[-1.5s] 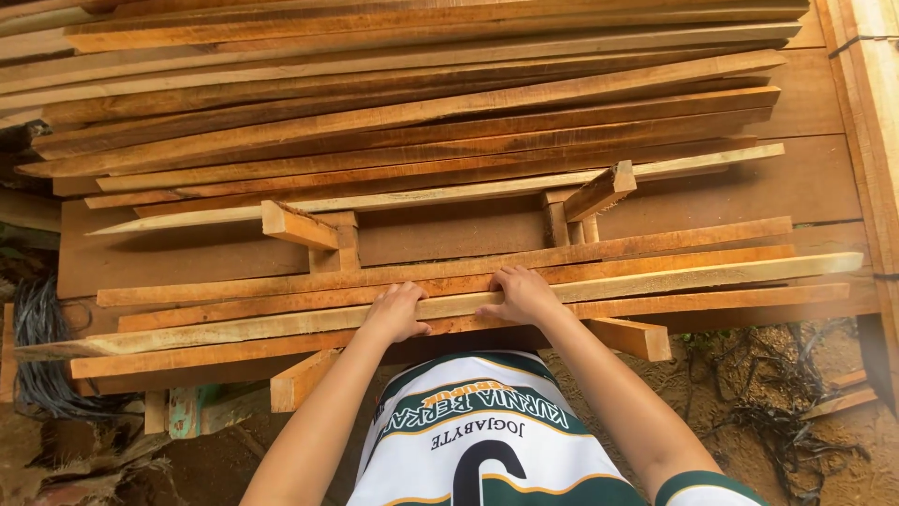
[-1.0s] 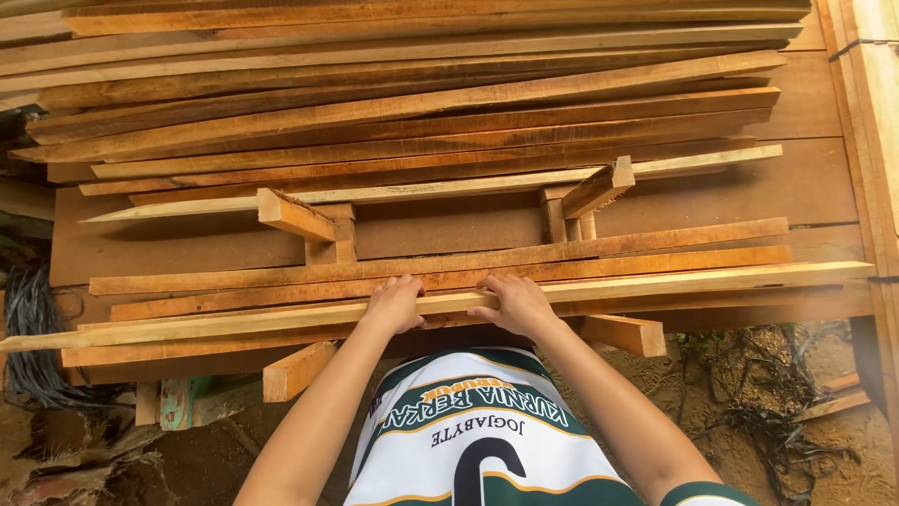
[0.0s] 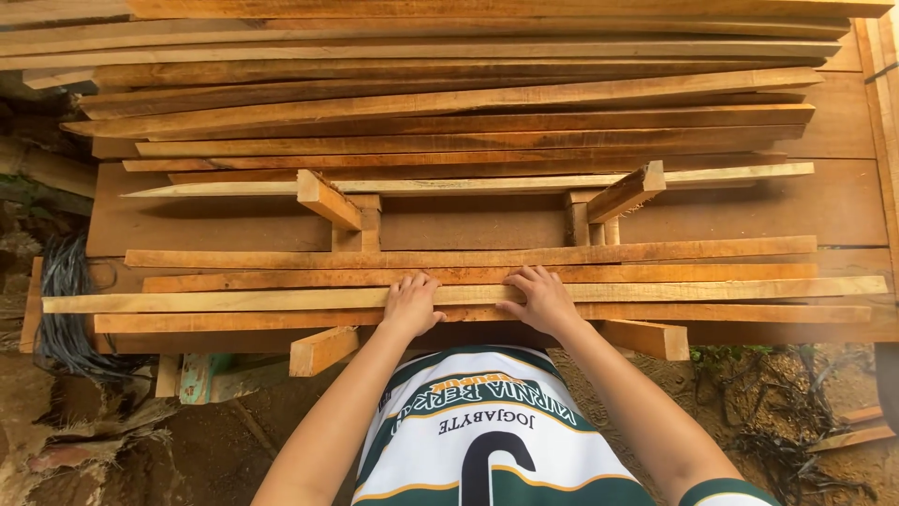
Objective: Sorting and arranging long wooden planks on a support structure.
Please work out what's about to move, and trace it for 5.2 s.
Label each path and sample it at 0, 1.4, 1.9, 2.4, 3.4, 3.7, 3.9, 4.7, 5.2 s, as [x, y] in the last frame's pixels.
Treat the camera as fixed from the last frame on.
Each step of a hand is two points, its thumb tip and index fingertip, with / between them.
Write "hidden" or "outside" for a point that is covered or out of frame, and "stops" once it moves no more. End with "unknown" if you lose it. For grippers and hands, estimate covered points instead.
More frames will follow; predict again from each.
pale plank with dark bark tip: [466, 295] [464, 296] [474, 306] [470, 307] [469, 307] [468, 271] [470, 256] [471, 264] [476, 250]
left hand: [440, 317]/[436, 287] [453, 316]/[449, 288] [451, 324]/[451, 296] [448, 326]/[450, 303] [449, 322]/[451, 300] [452, 286]/[451, 262] [452, 271]/[451, 247] [448, 281]/[445, 257] [453, 252]/[446, 248]
right hand: [502, 306]/[506, 284] [486, 310]/[494, 285] [496, 323]/[501, 303] [497, 323]/[497, 297] [495, 323]/[497, 297] [495, 283]/[496, 261] [497, 270]/[496, 247] [499, 275]/[498, 256] [501, 250]/[503, 241]

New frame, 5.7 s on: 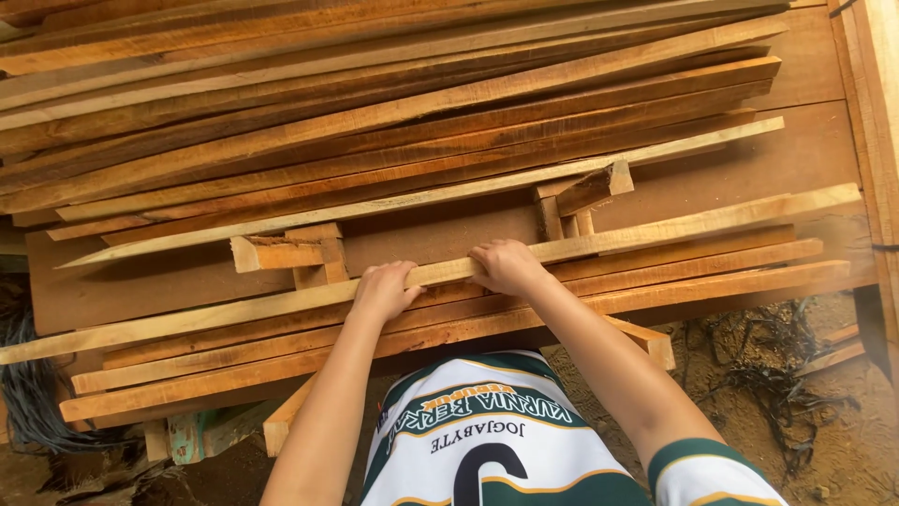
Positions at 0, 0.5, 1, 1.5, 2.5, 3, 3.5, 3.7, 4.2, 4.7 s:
pale plank with dark bark tip: [442, 271] [442, 270] [440, 272] [440, 273] [439, 274] [438, 274] [436, 272] [437, 271] [442, 273] [441, 248]
left hand: [416, 290]/[413, 269] [416, 290]/[412, 267] [415, 291]/[414, 268] [414, 290]/[416, 266] [434, 284]/[420, 265] [435, 284]/[423, 266] [432, 275]/[423, 267] [433, 274]/[429, 265] [431, 289]/[427, 273] [423, 251]/[417, 249]
right hand: [473, 279]/[479, 260] [473, 278]/[477, 260] [473, 278]/[475, 260] [470, 279]/[472, 260] [459, 283]/[461, 262] [458, 283]/[462, 264] [436, 249]/[471, 266] [438, 252]/[472, 263] [461, 284]/[469, 263] [439, 253]/[451, 237]

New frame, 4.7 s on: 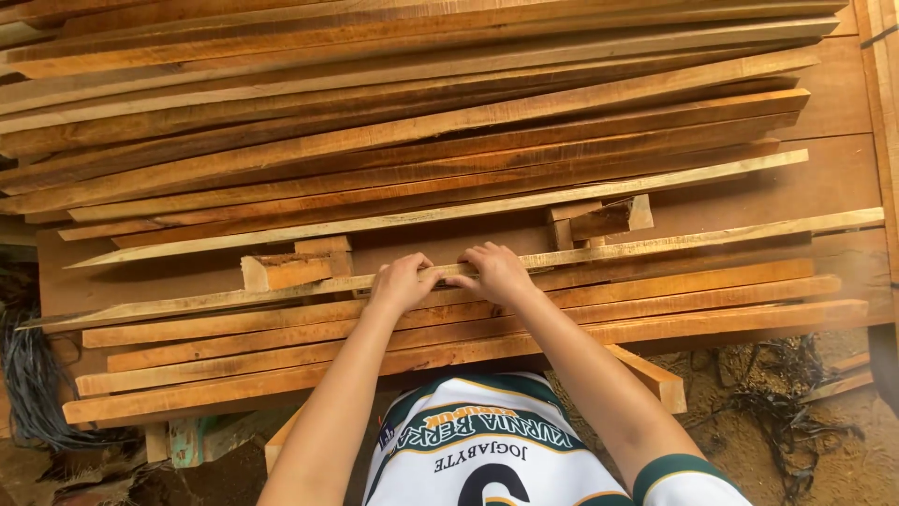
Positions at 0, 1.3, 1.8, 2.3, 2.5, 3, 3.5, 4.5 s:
pale plank with dark bark tip: [452, 271] [438, 301] stops
pale plank with pointed end: [447, 212] [443, 278] [440, 323] [451, 338] [450, 337] [451, 335] [448, 344] [450, 354]
left hand: [434, 275]/[428, 271] [386, 315]/[381, 280] [423, 340]/[415, 313] [427, 357]/[415, 328] [432, 360]/[418, 328] [435, 356]/[421, 326] [431, 354]/[422, 337] [428, 374]/[417, 346]
right hand: [451, 280]/[463, 263] [499, 263]/[486, 240] [496, 331]/[494, 302] [486, 343]/[491, 320] [483, 349]/[488, 322] [477, 341]/[490, 319] [476, 348]/[488, 327] [478, 366]/[484, 338]

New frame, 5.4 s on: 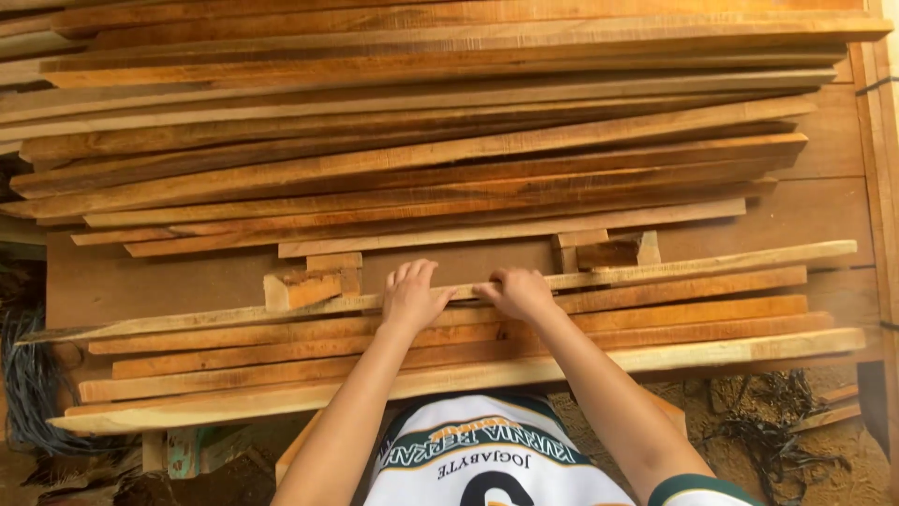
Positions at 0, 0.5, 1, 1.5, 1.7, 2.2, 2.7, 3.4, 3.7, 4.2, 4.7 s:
pale plank with pointed end: [461, 377] [461, 377] [461, 377] [461, 377] [461, 377] [461, 377] [461, 377] [458, 321] [457, 282] [450, 278] [450, 278]
long pale square-ended plank: [428, 100] [428, 100] [446, 122] [461, 161] [472, 236] [459, 347] [448, 337] [457, 348] [457, 348] [449, 353] [447, 355]
left hand: [449, 291]/[435, 267] [437, 161]/[425, 142] [403, 146]/[376, 115] [430, 182]/[413, 176] [473, 251]/[451, 241] [439, 365]/[429, 340] [435, 348]/[426, 326] [426, 344]/[423, 319] [428, 299]/[424, 278] [412, 370]/[400, 346] [425, 381]/[414, 346]
right hand: [479, 288]/[494, 285] [471, 142]/[488, 112] [475, 140]/[493, 109] [515, 165]/[549, 157] [487, 245]/[525, 233] [480, 365]/[500, 336] [480, 346]/[489, 326] [505, 336]/[500, 313] [490, 298]/[490, 274] [485, 363]/[489, 339] [493, 368]/[501, 343]

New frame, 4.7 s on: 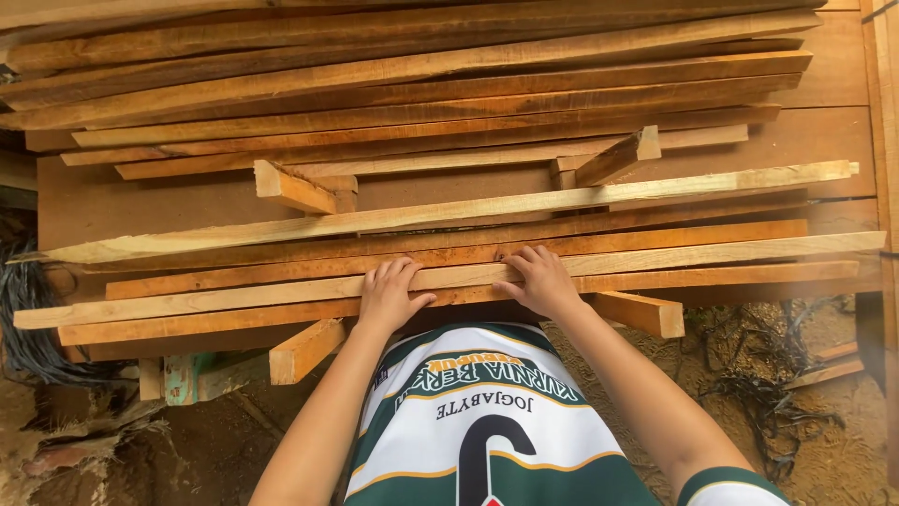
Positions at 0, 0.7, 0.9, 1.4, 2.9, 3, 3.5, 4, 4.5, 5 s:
left hand: [430, 300]/[419, 268] [431, 300]/[422, 268] [431, 301]/[423, 270] [439, 303]/[422, 267] [445, 301]/[424, 262] [429, 285]/[414, 260] [429, 282]/[417, 263] [434, 286]/[418, 264] [448, 308]/[442, 262] [451, 306]/[449, 262]
right hand: [498, 286]/[506, 263] [486, 287]/[495, 265] [484, 288]/[493, 264] [484, 278]/[490, 264] [437, 249]/[467, 230] [438, 249]/[467, 230] [437, 249]/[468, 230] [439, 250]/[467, 229] stops

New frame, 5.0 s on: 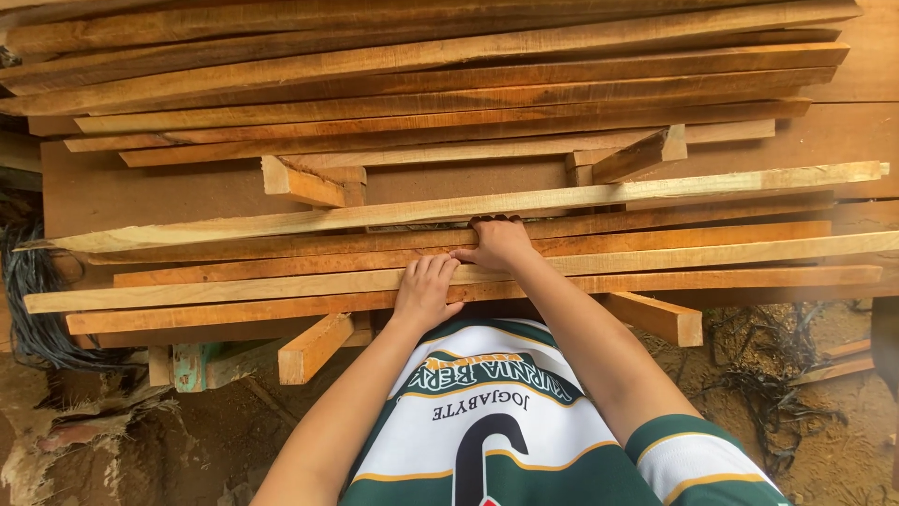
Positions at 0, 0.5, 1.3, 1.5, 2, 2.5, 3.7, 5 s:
long tan plank: hidden hidden hidden hidden outside outside [475, 236] [460, 248]
left hand: [458, 307]/[456, 262] [457, 306]/[454, 262] [472, 282]/[455, 261] [471, 269]/[453, 265] outside [417, 22]/outside [451, 260]/[445, 233] [447, 269]/[435, 240]
right hand: [452, 252]/[475, 227] [450, 252]/[475, 228] [456, 246]/[475, 228] [461, 238]/[463, 227] outside [503, 7]/outside [495, 254]/[508, 235] [479, 259]/[485, 238]

